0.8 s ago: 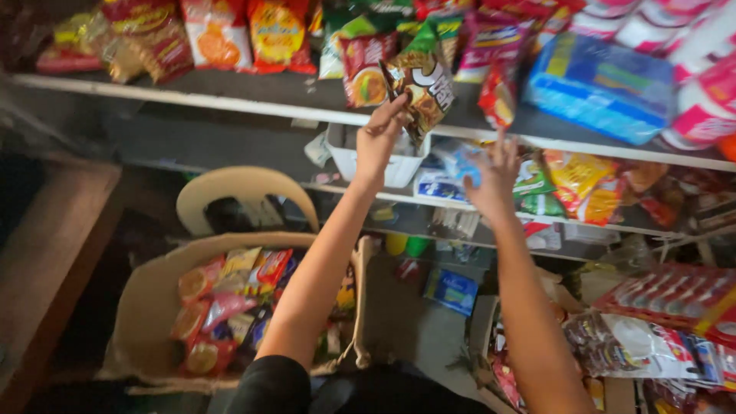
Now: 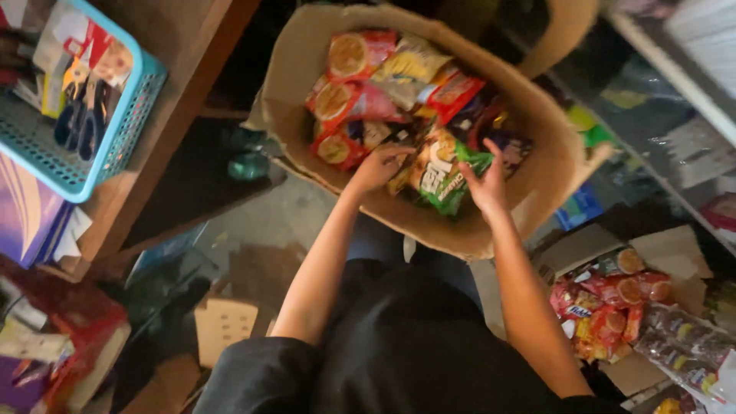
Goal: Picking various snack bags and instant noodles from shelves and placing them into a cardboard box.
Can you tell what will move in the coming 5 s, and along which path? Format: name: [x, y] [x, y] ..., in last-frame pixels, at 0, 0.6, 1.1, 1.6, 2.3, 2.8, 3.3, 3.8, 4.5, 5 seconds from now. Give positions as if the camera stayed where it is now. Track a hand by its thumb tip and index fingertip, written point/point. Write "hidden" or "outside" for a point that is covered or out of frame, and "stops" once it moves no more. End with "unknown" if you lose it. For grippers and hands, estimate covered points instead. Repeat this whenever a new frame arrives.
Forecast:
green Mang Juan snack bag: [443, 170] [379, 126] [392, 153] stops
red Lucky Me chicken noodle packet: outside outside outside outside outside outside outside outside outside [481, 174]
pale yellow snack packet: [408, 67] [408, 67] [410, 76] [428, 138] [424, 179] [418, 183] [403, 192] stops
orange-red instant noodle packet: [335, 100] [326, 69] [351, 102] [370, 128] [361, 141] [360, 145] [355, 165] stops
left hand: [400, 161]/[410, 152] [361, 139]/[363, 109] [371, 169]/[371, 151] [375, 179]/[386, 162] [382, 170]/[393, 162] [394, 177]/[403, 155] [611, 153]/[659, 110] outside outside [444, 175]/[442, 163]
right hand: [461, 163]/[481, 140] [417, 128]/[411, 102] [424, 136]/[419, 104] [435, 171]/[433, 162] [420, 184]/[418, 179] [427, 175]/[426, 167] [634, 155]/[684, 121] outside outside [485, 177]/[501, 150]

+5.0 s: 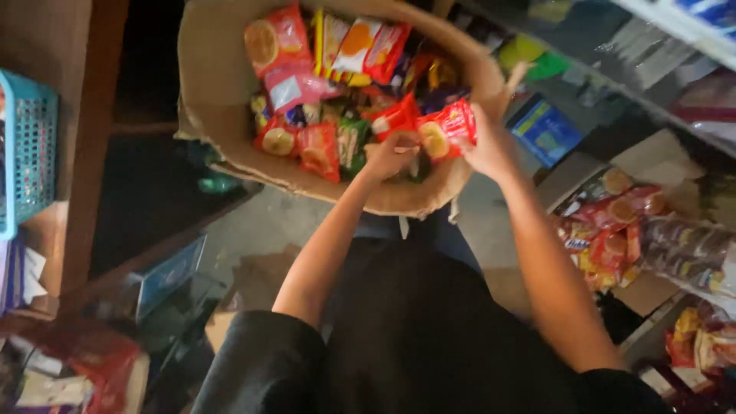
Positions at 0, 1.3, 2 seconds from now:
red Lucky Me chicken noodle packet: [446, 130] [420, 172] [420, 172]
left hand: [417, 142]/[412, 130] [485, 80]/[513, 46] outside
right hand: [453, 132]/[463, 99] [514, 65]/[523, 40] outside

